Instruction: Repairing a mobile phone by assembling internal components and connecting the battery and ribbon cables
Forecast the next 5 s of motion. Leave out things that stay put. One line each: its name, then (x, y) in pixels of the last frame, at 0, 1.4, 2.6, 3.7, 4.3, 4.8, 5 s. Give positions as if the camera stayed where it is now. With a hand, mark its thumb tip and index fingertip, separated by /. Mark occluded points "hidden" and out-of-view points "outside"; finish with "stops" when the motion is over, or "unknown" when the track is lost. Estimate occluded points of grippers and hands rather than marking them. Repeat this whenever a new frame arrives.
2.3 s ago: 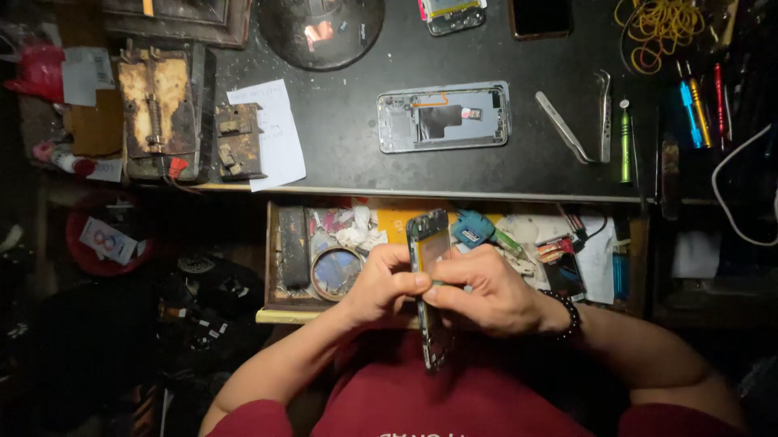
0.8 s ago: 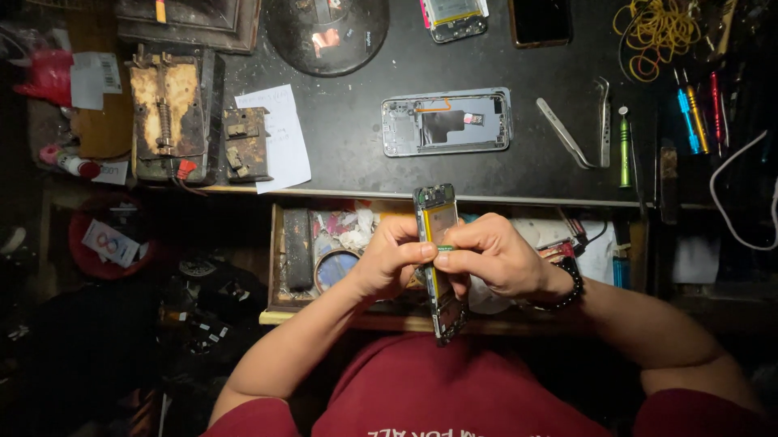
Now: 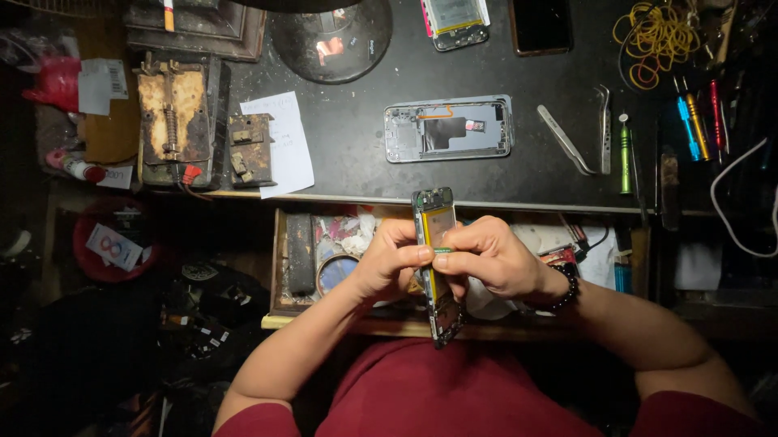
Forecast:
opened phone chassis: (439, 267) (437, 262) (448, 347) (444, 350) (448, 342) (447, 233) (428, 184)
yellow-edged phone battery: (440, 243) (440, 238) (454, 328) (450, 328) (452, 276) (454, 238) (434, 197)
left hand: (442, 260)/(447, 253) (443, 259)/(442, 258) (449, 354)/(453, 348) (445, 347)/(416, 343) (467, 322)/(444, 326) (355, 198)/(440, 196) (342, 192)/(439, 155)
right hand: (433, 259)/(452, 285) (431, 258)/(447, 284) (447, 365)/(493, 368) (446, 353)/(469, 384) (485, 328)/(459, 264) (500, 217)/(491, 223) (481, 190)/(472, 198)

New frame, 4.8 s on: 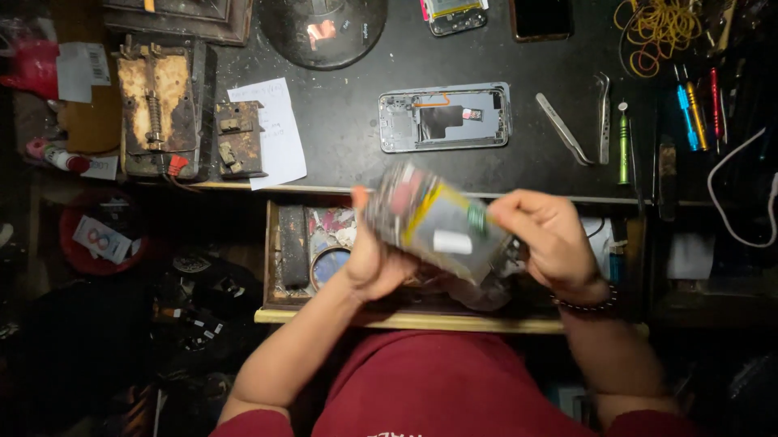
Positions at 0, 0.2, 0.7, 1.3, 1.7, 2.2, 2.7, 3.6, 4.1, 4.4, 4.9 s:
opened phone chassis: (442, 226) (424, 175) (404, 157) (392, 150) (395, 155) (394, 153) (397, 154) (396, 154) (396, 156) stops
yellow-edged phone battery: (450, 231) (430, 188) (408, 173) (397, 169) (399, 174) (398, 170) (402, 171) (400, 172) stops
left hand: (348, 190)/(436, 188) (334, 184)/(435, 145) (348, 130)/(437, 119) (339, 126)/(424, 124) (343, 131)/(423, 128) (342, 130)/(420, 130) (347, 129)/(424, 125) (344, 128)/(423, 127) (344, 132)/(423, 135) (341, 131)/(423, 131) (341, 134)/(420, 138)
right hand: (497, 209)/(488, 215) (477, 181)/(468, 189) (449, 175)/(442, 183) (576, 162)/(569, 161) (710, 129)/(708, 116) (700, 111)/(702, 108) outside (733, 116)/(712, 115) (714, 120)/(718, 140) (715, 101)/(725, 115) (655, 140)/(645, 119)

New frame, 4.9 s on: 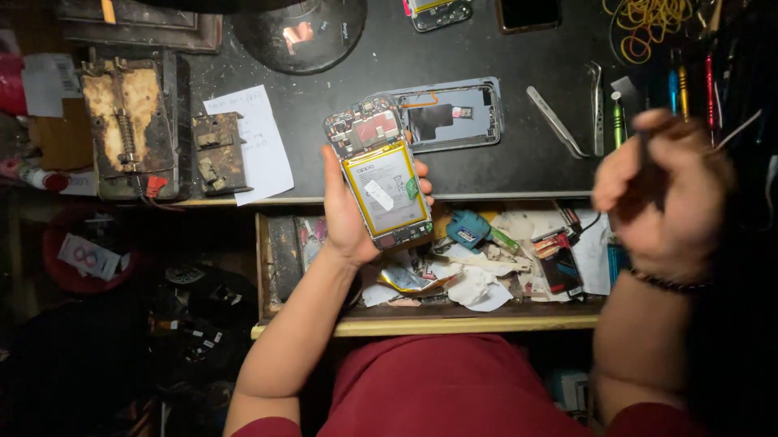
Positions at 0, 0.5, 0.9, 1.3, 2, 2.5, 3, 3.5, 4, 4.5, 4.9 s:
yellow-edged phone battery: (384, 189) (380, 187) (379, 187) (383, 191) (381, 193) (381, 196) (387, 202) (398, 182) (396, 178) (392, 187) (391, 188)
blue-handled pry tool: (643, 158) (506, 220) (463, 235) (451, 247) (473, 224) (476, 229) (481, 235) (470, 252) (479, 243) (473, 252) (477, 250)
left hand: (324, 150)/(407, 149) (312, 153)/(405, 148) (309, 159)/(406, 149) (315, 171)/(407, 156) (312, 173)/(408, 162) (311, 163)/(415, 165) (321, 167)/(420, 168) (411, 188)/(361, 134) (436, 213)/(352, 124) (430, 227)/(356, 134) (425, 228)/(354, 133)
right hand: (652, 142)/(640, 120) (473, 217)/(481, 210) (444, 221)/(442, 211) (435, 228)/(429, 215) (452, 214)/(436, 209) (455, 216)/(434, 215) (456, 224)/(436, 225) (447, 226)/(446, 216) (449, 222)/(444, 215) (443, 232)/(434, 226) (440, 234)/(431, 228)

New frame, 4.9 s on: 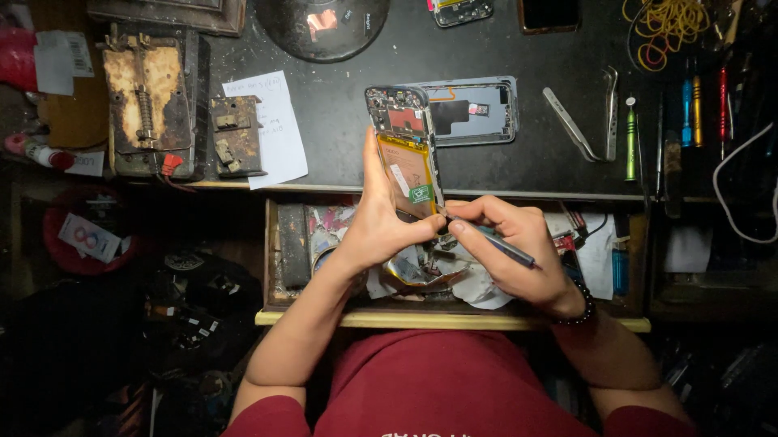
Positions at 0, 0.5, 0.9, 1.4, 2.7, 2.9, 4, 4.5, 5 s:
opened phone chassis: (406, 164) (404, 164) (403, 165) (402, 165) (418, 165) (418, 166) (427, 167) (438, 168) (464, 156)
blue-handled pry tool: (492, 240) (488, 241) (486, 242) (485, 244) (558, 142) (552, 141) (544, 144) stops
left hand: (440, 218)/(373, 120) (429, 217)/(371, 123) (430, 217)/(371, 126) (426, 220)/(371, 127) (424, 217)/(388, 129) (422, 218)/(387, 133) (428, 220)/(401, 142) (436, 221)/(412, 134) (409, 190)/(407, 164)
right hand: (456, 223)/(447, 217) (448, 222)/(438, 219) (445, 222)/(432, 221) (443, 224)/(431, 223) (559, 148)/(560, 138) (551, 146)/(553, 139) (541, 145)/(546, 126) (459, 203)/(446, 181) (480, 170)/(472, 152)

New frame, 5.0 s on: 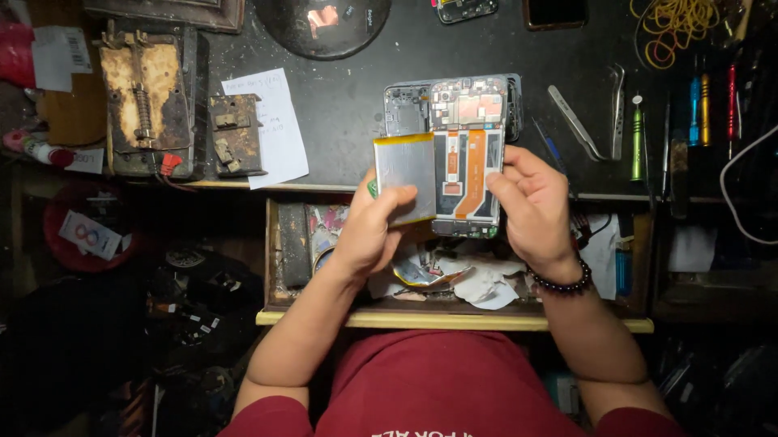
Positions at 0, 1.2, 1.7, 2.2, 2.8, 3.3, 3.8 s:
opened phone chassis: (468, 158) (486, 173) (472, 184) (437, 201) (418, 179) (407, 184) (408, 177)
yellow-edged phone battery: (405, 178) (431, 210) (390, 189) (399, 191) (557, 138) (632, 46) outside
left hand: (412, 192)/(410, 165) (442, 212)/(434, 198) (390, 177)/(394, 168) (392, 168)/(400, 160) (366, 163)/(354, 105) (375, 168)/(378, 132) (375, 162)/(416, 138)
right hand: (485, 173)/(476, 154) (475, 175)/(478, 174) (465, 183)/(485, 131) (461, 165)/(458, 133) (561, 130)/(535, 101) (637, 54)/(608, 27) outside

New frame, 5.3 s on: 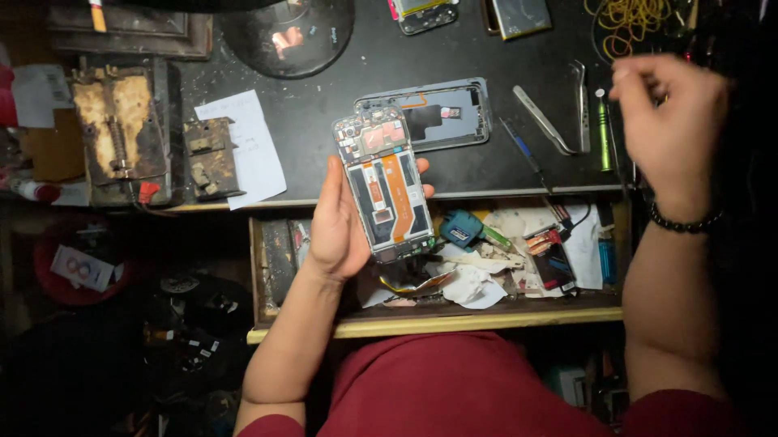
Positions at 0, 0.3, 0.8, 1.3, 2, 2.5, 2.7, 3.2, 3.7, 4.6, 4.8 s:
opened phone chassis: (384, 186) (396, 172) (396, 178) (403, 186) (400, 184) (397, 183) (398, 184) (395, 183) (396, 184) stops
thin metal spudger: (617, 158) hidden hidden hidden (530, 200) (435, 214) (442, 218) (439, 214) (435, 215) (429, 231) (427, 232)
left hand: (335, 159)/(398, 141) (344, 141)/(413, 131) (344, 150)/(410, 138) (362, 154)/(424, 149) (358, 158)/(416, 149) (358, 163)/(417, 160) (360, 158)/(417, 152) (354, 151)/(413, 151) (354, 155)/(408, 155) stops
right hand: (624, 67)/(613, 67) (614, 110)/(613, 106) (616, 144)/(623, 150) (627, 154)/(630, 159) (517, 184)/(472, 185) (414, 193)/(401, 178) (414, 190)/(407, 178) (407, 185)/(395, 173) (404, 184)/(397, 175) (399, 192)/(401, 194) (396, 192)/(396, 197)

